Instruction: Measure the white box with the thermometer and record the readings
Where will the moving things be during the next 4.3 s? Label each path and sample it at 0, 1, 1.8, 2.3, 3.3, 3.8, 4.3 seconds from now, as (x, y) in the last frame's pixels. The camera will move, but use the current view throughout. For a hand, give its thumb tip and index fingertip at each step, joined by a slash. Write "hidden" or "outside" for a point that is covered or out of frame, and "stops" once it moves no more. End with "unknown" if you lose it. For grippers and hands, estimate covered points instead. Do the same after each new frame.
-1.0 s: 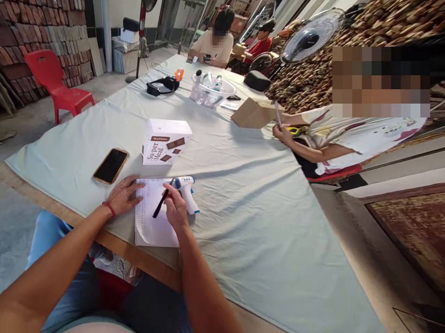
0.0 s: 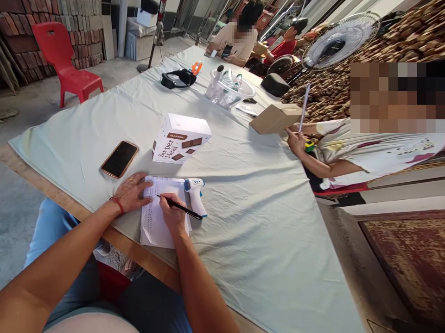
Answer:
white Super Meal box: (181, 139) (181, 139) (181, 139) (181, 139) (181, 139) (182, 134) (184, 148)
white and blue infrared thermometer: (195, 193) (195, 193) (195, 193) (195, 193) (195, 193) (193, 186) (190, 179)
black pen: (180, 207) (179, 207) (178, 207) (180, 207) (172, 209) (164, 204) (164, 204)
left hand: (151, 200)/(152, 186) (152, 200)/(152, 186) (152, 201)/(152, 186) (152, 201)/(152, 186) (149, 195)/(150, 181) (168, 154)/(158, 135) (164, 160)/(159, 155)
right hand: (163, 197)/(160, 198) (162, 198)/(158, 199) (163, 198)/(160, 199) (163, 199)/(160, 199) (179, 199)/(168, 189) (185, 193)/(194, 189) (188, 184)/(179, 192)

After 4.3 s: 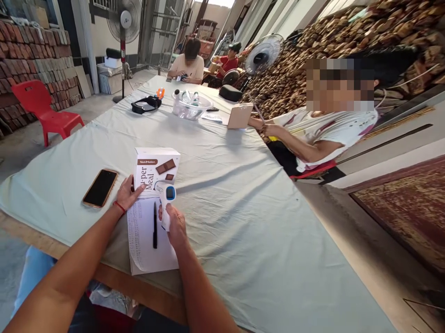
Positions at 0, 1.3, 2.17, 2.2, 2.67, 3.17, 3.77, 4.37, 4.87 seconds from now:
white Super Meal box: (156, 171) (154, 173) (146, 163) stops
white and blue infrared thermometer: (167, 199) (165, 202) (172, 202) (173, 204) (174, 210) stops
left hand: (144, 183)/(140, 179) (147, 188)/(140, 179) (131, 182)/(125, 176) (131, 184)/(126, 177) (138, 217)/(139, 209) (138, 221)/(142, 209) stops
right hand: (168, 203)/(163, 212) (164, 205)/(157, 207) (169, 206)/(174, 204) (169, 208)/(176, 205) (154, 218)/(154, 210) unknown

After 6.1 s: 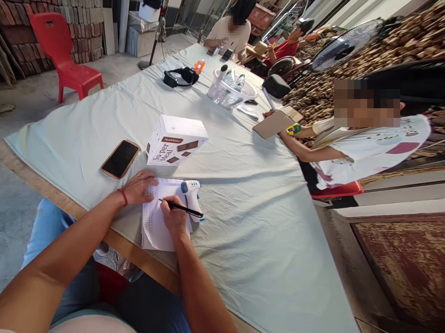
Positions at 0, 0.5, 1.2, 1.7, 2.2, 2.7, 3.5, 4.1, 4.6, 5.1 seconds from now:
white Super Meal box: (176, 141) (176, 141) (175, 137) (175, 151) (176, 150) (177, 150) (174, 143) stops
white and blue infrared thermometer: (193, 196) (193, 196) (190, 188) (187, 183) (185, 184) (185, 185) (188, 186) (190, 187) (193, 196) (193, 196)
left hand: (151, 198)/(157, 187) (149, 195)/(155, 186) (165, 157)/(157, 140) (160, 160)/(155, 157) (161, 162)/(156, 156) (162, 163)/(156, 158) unknown
right hand: (165, 201)/(164, 203) (175, 201)/(165, 192) (183, 194)/(190, 190) (179, 188)/(174, 195) stops

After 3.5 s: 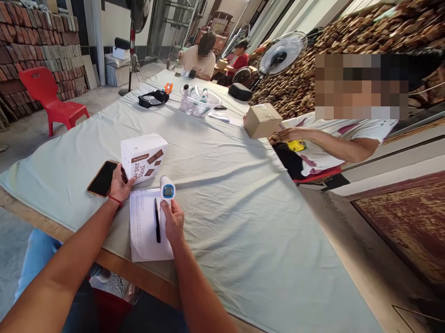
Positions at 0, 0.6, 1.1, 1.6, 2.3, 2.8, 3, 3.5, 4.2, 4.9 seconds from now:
white and blue infrared thermometer: (170, 196) (174, 196) (177, 204) stops

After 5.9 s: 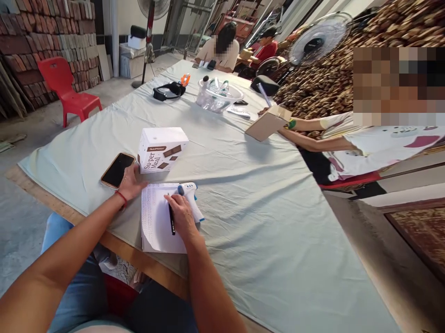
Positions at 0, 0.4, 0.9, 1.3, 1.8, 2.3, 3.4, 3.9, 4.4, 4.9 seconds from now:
white Super Meal box: (162, 150) (161, 147) (170, 148) (170, 147) (170, 148) (168, 147) (169, 151) (175, 153) stops
white and blue infrared thermometer: (190, 197) (186, 191) (193, 180) (187, 176) (183, 177) (189, 177) (191, 197) stops
black pen: (171, 216) (157, 207) (157, 207) (157, 207) (157, 207) (157, 207) (158, 211) (169, 207) (187, 209) (174, 206)
left hand: (147, 183)/(139, 167) (156, 167)/(146, 153) (158, 162)/(151, 159) (157, 162)/(152, 159) (158, 164)/(152, 158) (156, 169)/(149, 158) (149, 173)/(143, 173) (149, 185)/(150, 180) (148, 182)/(150, 179) (148, 197)/(153, 179)
right hand: (172, 207)/(162, 197) (183, 200)/(191, 194) (190, 183)/(179, 196) (184, 181)/(174, 191) (181, 182)/(170, 186) (187, 183)/(176, 187) (157, 201)/(160, 195) (170, 201)/(176, 190) (166, 201)/(164, 199) (159, 201)/(158, 203)

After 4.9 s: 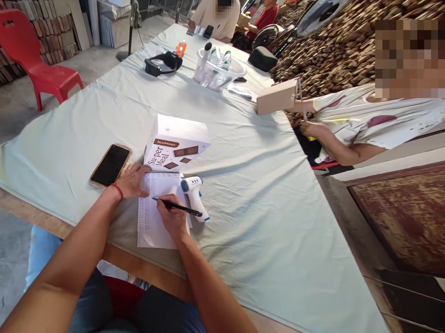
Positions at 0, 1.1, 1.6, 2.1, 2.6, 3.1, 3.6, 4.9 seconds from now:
white and blue infrared thermometer: (195, 194) (195, 194) (195, 194) (195, 194) (195, 194) (195, 194) (191, 186) (185, 171)
black pen: (177, 206) (177, 206) (179, 206) (178, 207) (180, 207) (178, 212) (161, 212) (161, 212)
left hand: (146, 196)/(150, 174) (147, 197)/(150, 174) (147, 197)/(150, 174) (147, 198)/(150, 174) (147, 197)/(150, 174) (147, 185)/(147, 171) (155, 163)/(148, 145) (158, 153)/(152, 150)
right hand: (160, 201)/(158, 203) (159, 201)/(158, 203) (160, 201)/(159, 203) (160, 202)/(159, 204) (161, 201)/(161, 203) (163, 201)/(158, 199) (185, 192)/(194, 183) (179, 178)/(171, 181)

